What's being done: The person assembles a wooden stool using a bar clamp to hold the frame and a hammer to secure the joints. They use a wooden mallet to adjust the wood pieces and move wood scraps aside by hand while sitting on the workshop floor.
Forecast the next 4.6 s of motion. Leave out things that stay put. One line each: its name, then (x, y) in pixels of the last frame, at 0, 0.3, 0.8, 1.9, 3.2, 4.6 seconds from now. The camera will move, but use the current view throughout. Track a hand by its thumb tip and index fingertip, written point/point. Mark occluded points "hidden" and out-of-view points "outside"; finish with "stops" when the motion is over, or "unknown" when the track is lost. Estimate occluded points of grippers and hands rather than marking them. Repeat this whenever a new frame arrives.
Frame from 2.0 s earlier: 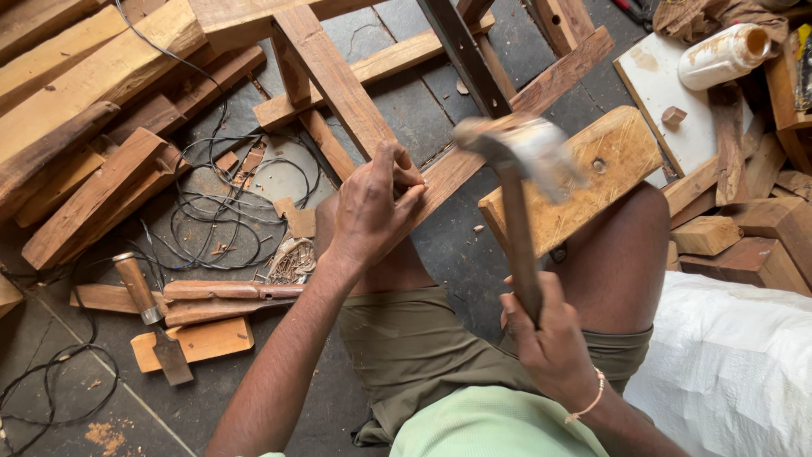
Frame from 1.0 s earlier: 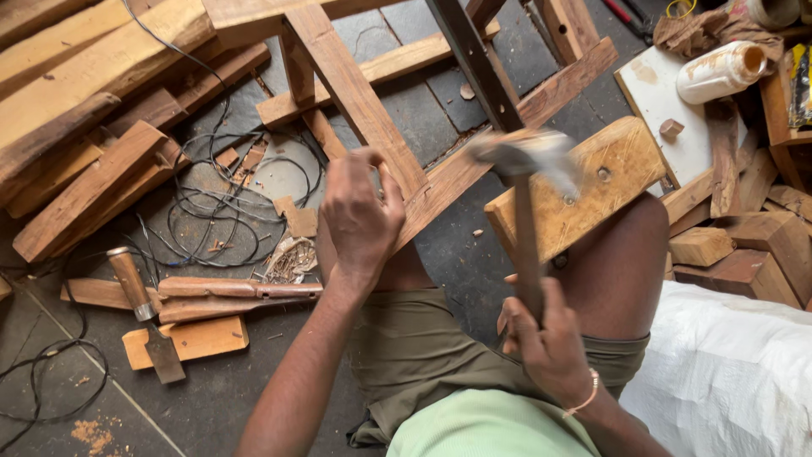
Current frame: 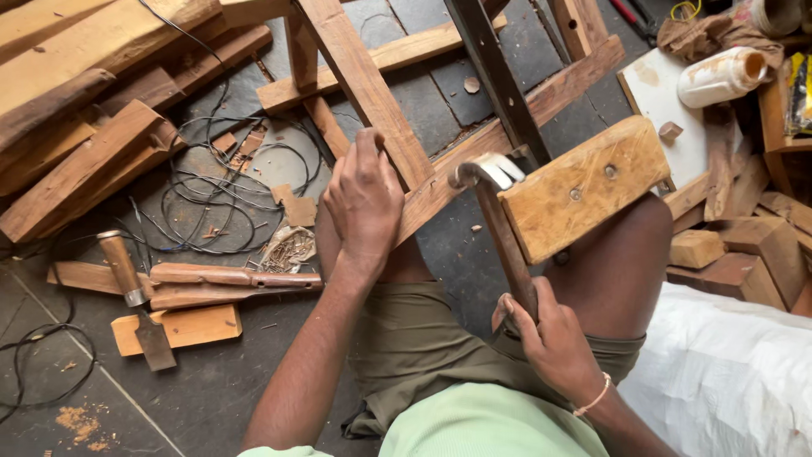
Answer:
claw hammer with wooden handle: (501, 231) (706, 209) (625, 185) (690, 195) (493, 244) (475, 250)
left hand: (381, 159)/(375, 143) (376, 160)/(372, 140) (372, 164)/(369, 142) (364, 171)/(361, 135) (356, 169)/(352, 135) (324, 167)/(315, 152)
right hand: (510, 302)/(516, 291) (557, 285)/(565, 272) (538, 293)/(545, 280) (528, 309)/(522, 305) (481, 316)/(481, 307) (483, 320)/(491, 320)

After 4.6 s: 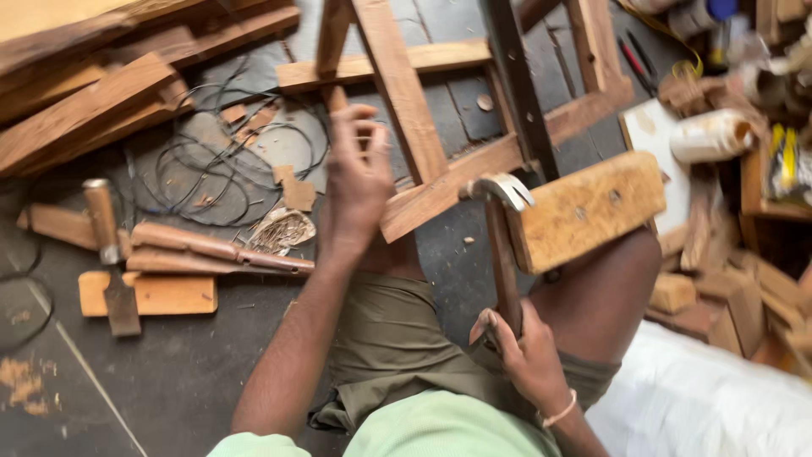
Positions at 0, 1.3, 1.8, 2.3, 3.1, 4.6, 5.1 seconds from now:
claw hammer with wooden handle: (500, 244) (508, 264) (488, 27) (471, 10) (466, 7) outside outside
small metal nail: hidden (251, 138) outside outside outside outside outside
left hand: (369, 133)/(365, 116) (272, 145)/(267, 148) outside outside outside outside outside
right hand: (498, 313)/(505, 315) (499, 327)/(500, 318) (458, 109)/(458, 102) (448, 66)/(448, 74) (444, 68)/(444, 78) (433, 20)/(441, 12) (433, 35)/(443, 16)

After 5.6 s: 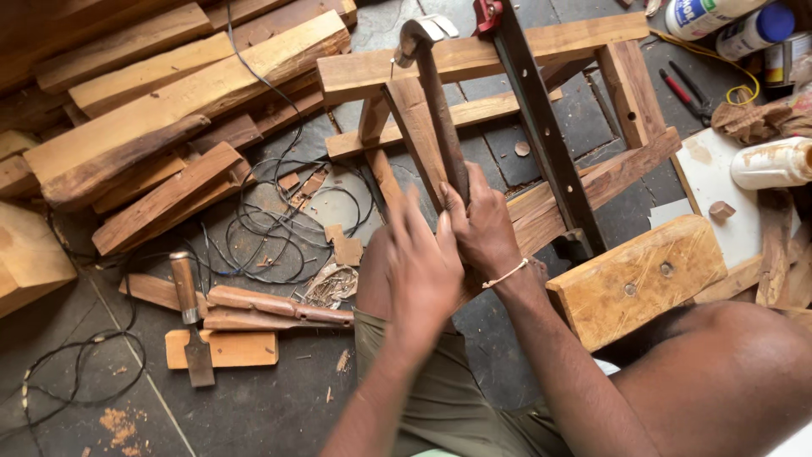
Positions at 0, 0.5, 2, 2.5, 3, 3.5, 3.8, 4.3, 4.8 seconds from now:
claw hammer with wooden handle: (441, 124) (479, 76) (420, 25) (459, 47) (463, 66) (468, 61) (469, 67) (478, 62) (476, 58)
small metal nail: (392, 67) (392, 67) (383, 60) stops
left hand: (437, 207)/(402, 179) (439, 245)/(439, 260) (385, 60)/(380, 66) (381, 56)/(376, 60) (376, 56)/(372, 57) (383, 57)/(377, 59) (382, 57)/(376, 60) (381, 55)/(376, 58) (383, 63)/(369, 46)
right hand: (446, 183)/(454, 160) (474, 140)/(487, 126) (427, 61)/(425, 51) (477, 120)/(485, 107) (493, 128)/(497, 112) (495, 125)/(495, 120) (497, 123)/(496, 116) (502, 119)/(501, 113) (498, 117)/(500, 110)

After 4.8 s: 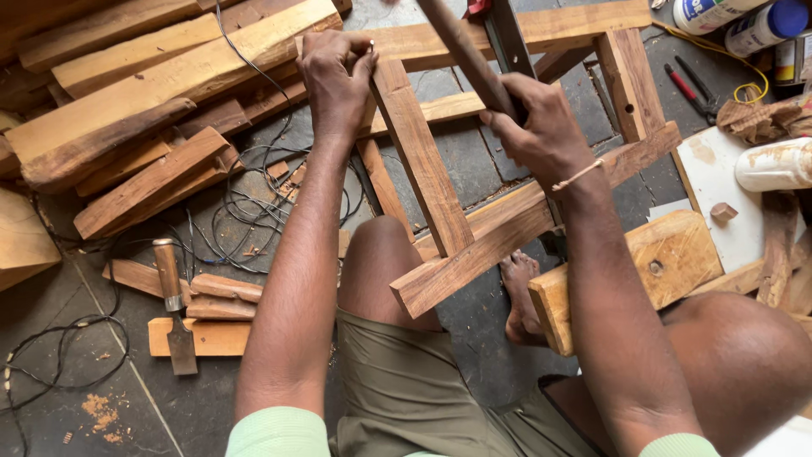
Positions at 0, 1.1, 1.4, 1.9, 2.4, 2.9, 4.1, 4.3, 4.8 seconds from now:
claw hammer with wooden handle: (464, 53) (443, 109) (425, 116) (426, 101) (426, 118) (425, 112) (426, 108) (627, 40) (585, 18)
small metal nail: (372, 47) (375, 63) stops
left hand: (372, 56)/(358, 38) (453, 258)/(433, 280) (450, 258)/(431, 279) stops
right hand: (486, 116)/(489, 108) (444, 167)/(456, 155) (436, 167)/(448, 158) (443, 159)/(453, 137) (442, 166)/(447, 150) (453, 159)/(458, 139) (447, 156)/(450, 140) (508, 97)/(509, 103) (503, 77)/(504, 94)

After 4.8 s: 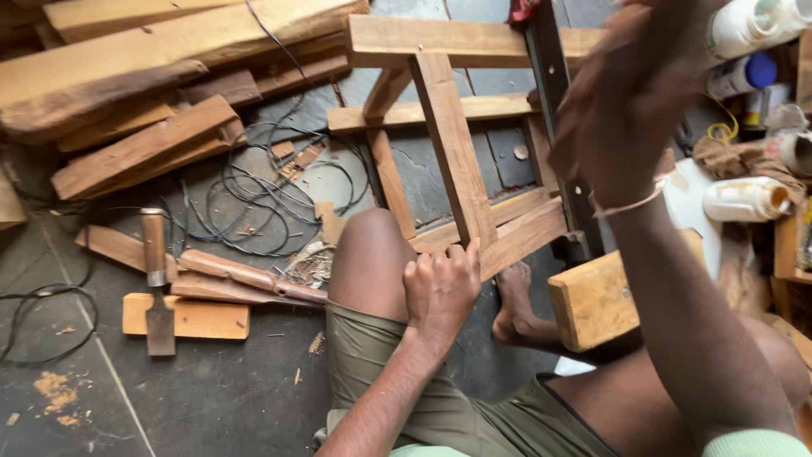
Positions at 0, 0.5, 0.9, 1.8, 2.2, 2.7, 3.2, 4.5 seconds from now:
claw hammer with wooden handle: (666, 38) (629, 34) (519, 78) (554, 160) (578, 141) (581, 155) (588, 111) (528, 62)
small metal nail: hidden hidden hidden hidden hidden (442, 83) (471, 61) (448, 29)
left hand: (476, 247)/(456, 271) (478, 245)/(458, 269) (479, 247)/(461, 267) (314, 257)/(308, 246) (311, 248)/(314, 240) (441, 93)/(435, 91) (465, 75)/(457, 64) (439, 39)/(432, 34)
right hand: (574, 82)/(571, 98) (549, 89)/(553, 88) (514, 137)/(529, 136) (537, 203)/(533, 205) (547, 199)/(549, 204) (553, 201)/(553, 208) (559, 153)/(553, 161) (540, 128)/(543, 130)

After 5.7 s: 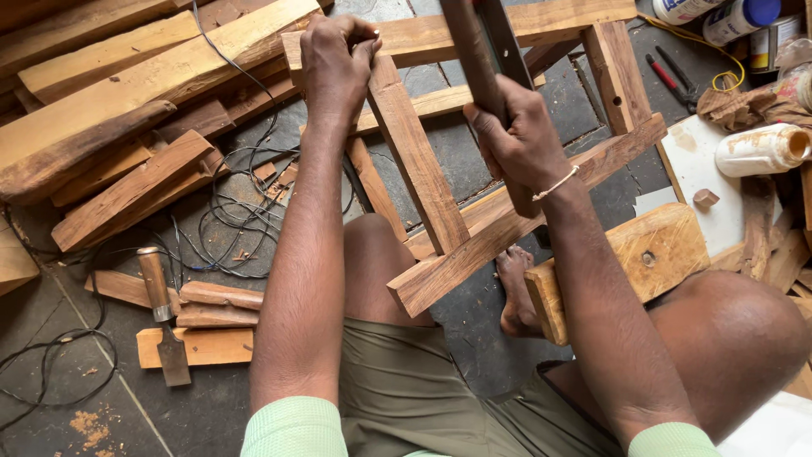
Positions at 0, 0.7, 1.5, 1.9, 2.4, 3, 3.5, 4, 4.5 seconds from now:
claw hammer with wooden handle: (473, 57) (443, 89) (457, 88) (453, 87) (479, 31) outside outside (565, 7) (545, 16)
small metal nail: (377, 36) (379, 63) (372, 63) stops
left hand: (374, 44)/(368, 41) (377, 69)/(375, 63) (457, 255)/(426, 273) (450, 239)/(430, 270) stops
right hand: (469, 113)/(477, 124) (462, 137)/(475, 149) (459, 135)/(467, 140) (451, 141)/(462, 152) (455, 124)/(463, 125) (467, 101)/(480, 95) (493, 92)/(492, 99) (503, 79)/(499, 71) (506, 100)/(494, 119)

